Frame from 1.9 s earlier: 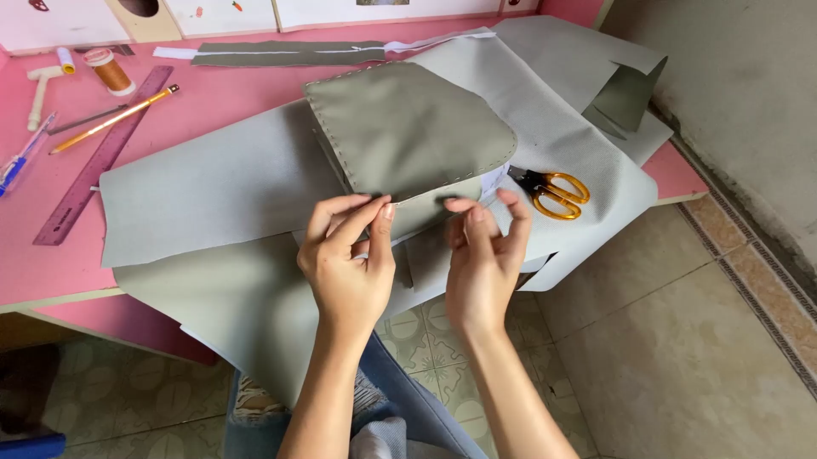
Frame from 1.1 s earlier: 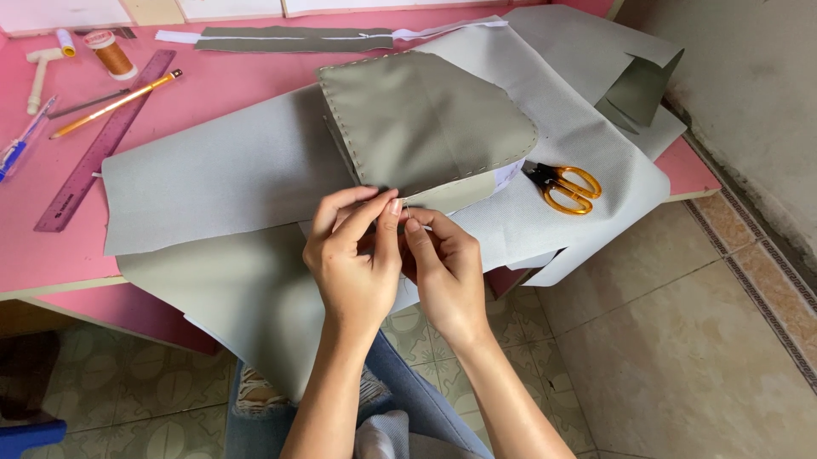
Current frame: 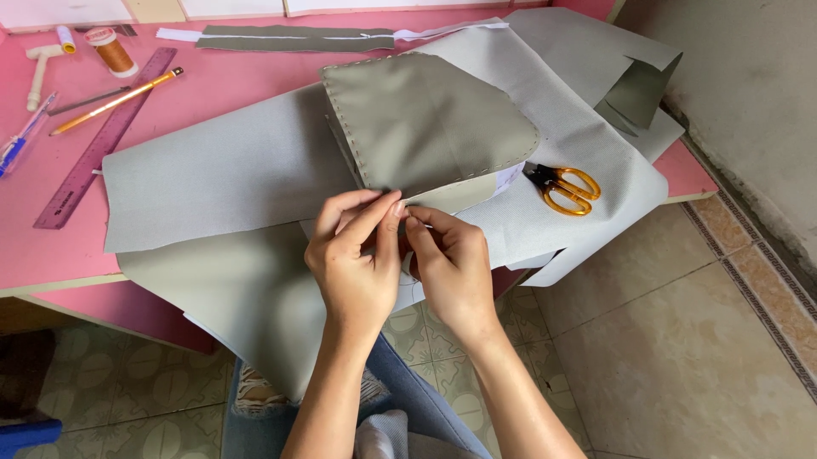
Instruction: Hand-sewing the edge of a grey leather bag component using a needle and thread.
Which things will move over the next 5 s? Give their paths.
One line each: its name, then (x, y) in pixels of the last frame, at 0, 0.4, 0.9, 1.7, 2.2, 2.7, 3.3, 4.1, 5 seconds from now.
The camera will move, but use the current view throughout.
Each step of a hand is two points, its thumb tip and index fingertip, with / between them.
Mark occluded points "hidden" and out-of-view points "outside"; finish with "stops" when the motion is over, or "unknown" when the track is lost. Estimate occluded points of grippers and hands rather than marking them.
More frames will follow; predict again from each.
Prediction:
grey leather bag piece with white lining: (429, 133) (431, 131) (429, 132) (432, 129) (438, 132) (442, 133) stops
right hand: (411, 222)/(388, 214) (412, 219)/(384, 219) (409, 218)/(384, 215) (409, 211)/(389, 221) (419, 224)/(397, 223) (416, 226)/(404, 223) (419, 223)/(398, 218) (416, 221)/(398, 217) (434, 215)/(413, 215)

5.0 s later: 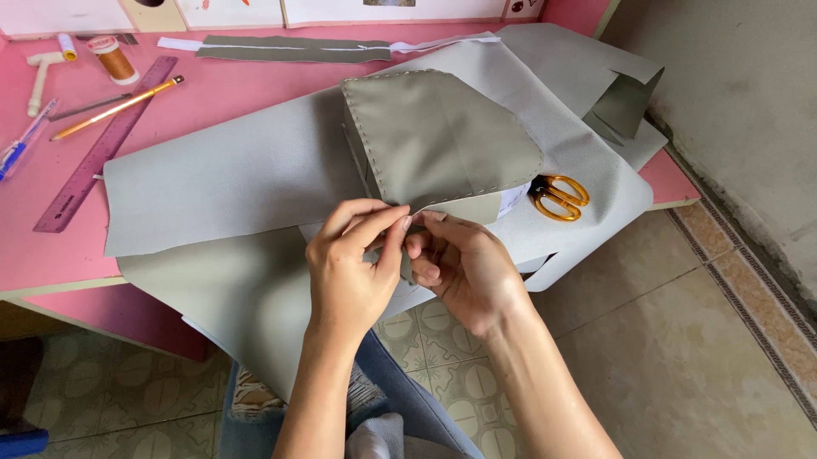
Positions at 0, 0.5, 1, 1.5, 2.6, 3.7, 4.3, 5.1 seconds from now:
grey leather bag piece with white lining: (439, 145) (440, 145) (442, 144) (443, 144) (437, 151) (412, 138) (423, 137) (434, 151)
left hand: (401, 216)/(407, 209) (397, 208)/(401, 211) (391, 206)/(397, 207) (385, 214)/(399, 207) (364, 213)/(370, 208) (326, 207)/(332, 204) (338, 208)/(344, 209) (345, 209)/(353, 212)
right hand: (429, 221)/(409, 221) (421, 222)/(415, 238) (421, 227)/(411, 233) (410, 212)/(403, 213) (483, 210)/(484, 193) (385, 201)/(383, 160) (394, 210)/(377, 213) (398, 213)/(387, 219)

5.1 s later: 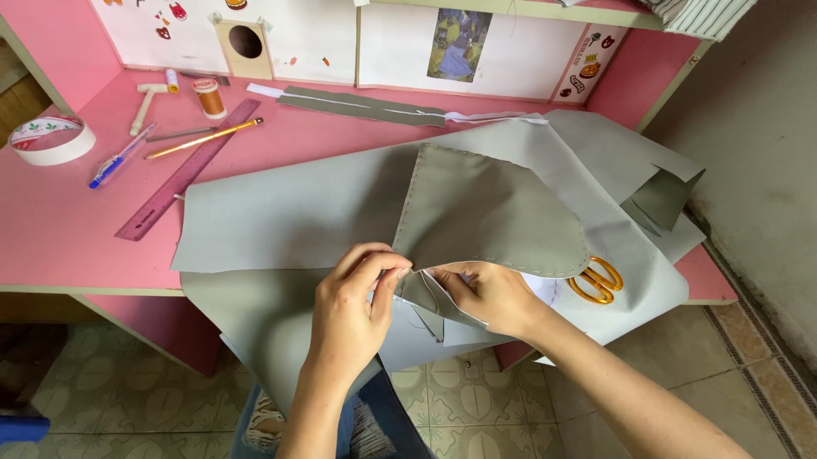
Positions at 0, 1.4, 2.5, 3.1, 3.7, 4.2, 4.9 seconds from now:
grey leather bag piece with white lining: (485, 223) (490, 222) (480, 236) (448, 237) (446, 244) (447, 243) (482, 230)
left hand: (400, 266)/(407, 270) (388, 257)/(394, 254) (410, 290)/(391, 285) (321, 296)/(324, 237) (322, 293)/(325, 243) (319, 295)/(319, 247) (392, 285)/(376, 268)
right hand: (441, 273)/(428, 275) (555, 208)/(553, 206) (447, 253)/(444, 272) (361, 234)/(359, 249) (354, 233)/(346, 245) (352, 228)/(344, 231) (423, 251)/(409, 249)

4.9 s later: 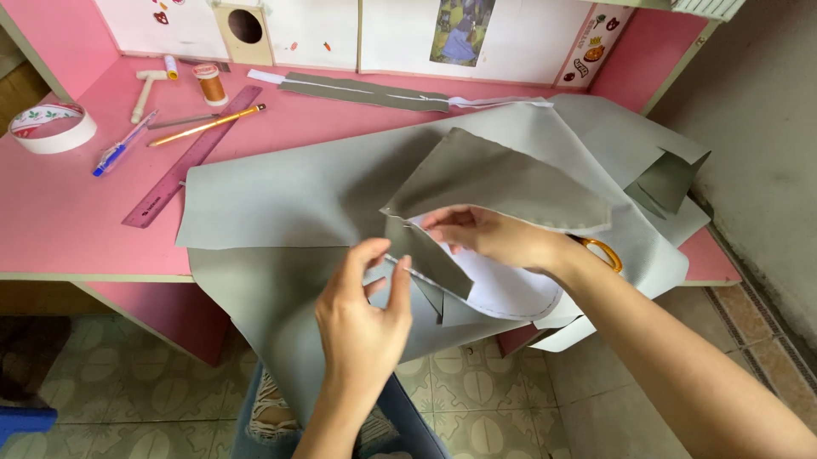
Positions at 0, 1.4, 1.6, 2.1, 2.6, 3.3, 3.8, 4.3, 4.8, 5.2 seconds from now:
grey leather bag piece with white lining: (492, 210) (493, 217) (492, 221) (499, 220) (511, 210) (505, 220) (510, 223) (510, 219) (510, 213) (511, 212)
sewing needle with thread: (406, 224) (406, 255) (415, 263) (353, 256) hidden hidden hidden (441, 275) (426, 266) (456, 263)
left hand: (404, 264)/(388, 247) (386, 258)/(396, 257) (407, 265)/(411, 264) (355, 252)/(364, 264) (403, 278)/(386, 298) (379, 271)/(400, 264) (400, 286)/(387, 280) (434, 276)/(439, 271) (416, 272)/(429, 270) (451, 270)/(451, 262)
right hand: (432, 233)/(418, 231) (460, 261)/(464, 247) (452, 265)/(460, 252) (459, 266)/(468, 249) (486, 251)/(482, 254) (470, 273)/(479, 246) (485, 282)/(514, 267) (473, 257)/(468, 254) (470, 247)/(463, 251) (467, 250)/(462, 259)

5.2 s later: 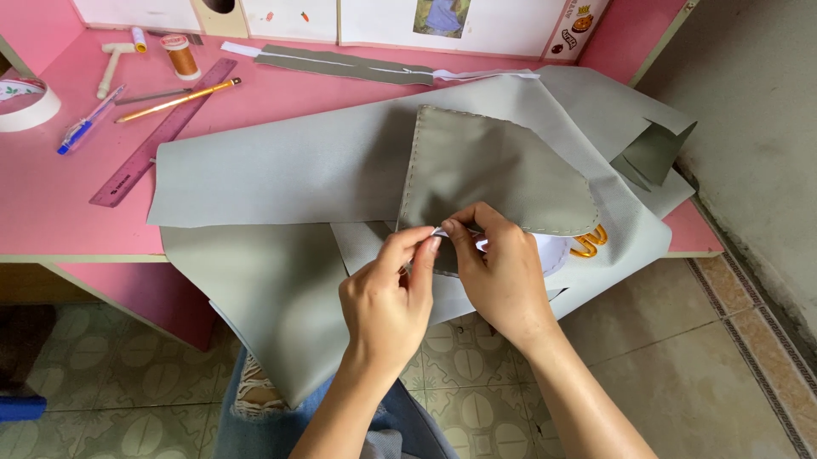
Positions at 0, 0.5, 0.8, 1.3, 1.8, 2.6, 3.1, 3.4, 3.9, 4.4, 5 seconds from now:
grey leather bag piece with white lining: (493, 181) (488, 182) (486, 182) (485, 184) (489, 185) (474, 195) (487, 195) (484, 196) (484, 197) (474, 198) (472, 203)
sewing needle with thread: (437, 233) (428, 236) (428, 236) (424, 235) (436, 241) (431, 239) (443, 235) (423, 222) (443, 248) (346, 196) (347, 242)
left hand: (431, 241)/(431, 233) (421, 244)/(421, 247) (423, 242)/(421, 247) (423, 242)/(415, 248) (422, 261)/(436, 241) (372, 230)/(372, 233) (440, 246)/(427, 229) (417, 221)/(428, 235) (438, 246)/(444, 249) (344, 210)/(372, 234) (370, 258)/(345, 265)
right hand: (449, 221)/(444, 231) (446, 224)/(442, 233) (449, 224)/(442, 236) (440, 233)/(433, 241) (461, 231)/(449, 235) (459, 259)/(452, 237) (450, 265)/(446, 251) (448, 254)/(442, 248) (445, 257)/(439, 251) (446, 259)/(440, 244) (445, 255)/(442, 242)

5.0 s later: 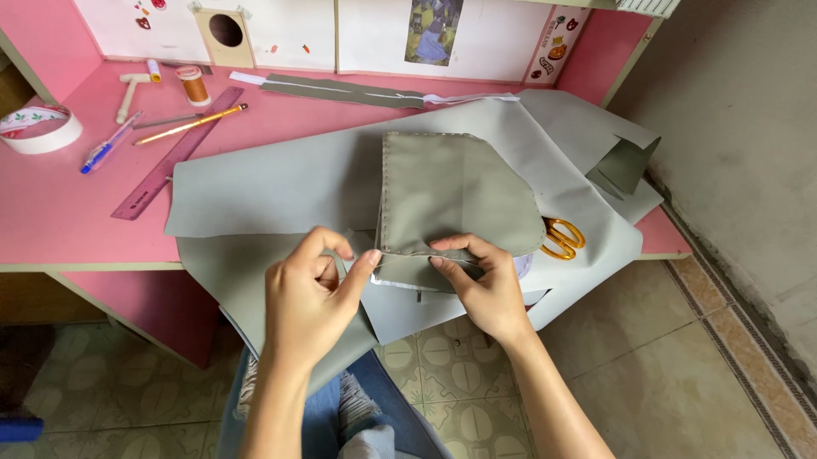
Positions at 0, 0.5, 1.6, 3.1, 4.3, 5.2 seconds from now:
sewing needle with thread: (349, 242) (335, 238) (417, 255) (431, 263) (421, 248) (422, 249)
left hand: (368, 256)/(346, 262) (339, 246)/(305, 239) (404, 252)/(415, 256) (407, 257)/(416, 266) (414, 232)/(428, 243) (415, 232)/(428, 245)
right hand: (435, 255)/(432, 243) (436, 254)/(434, 233) (444, 261)/(440, 249) stops

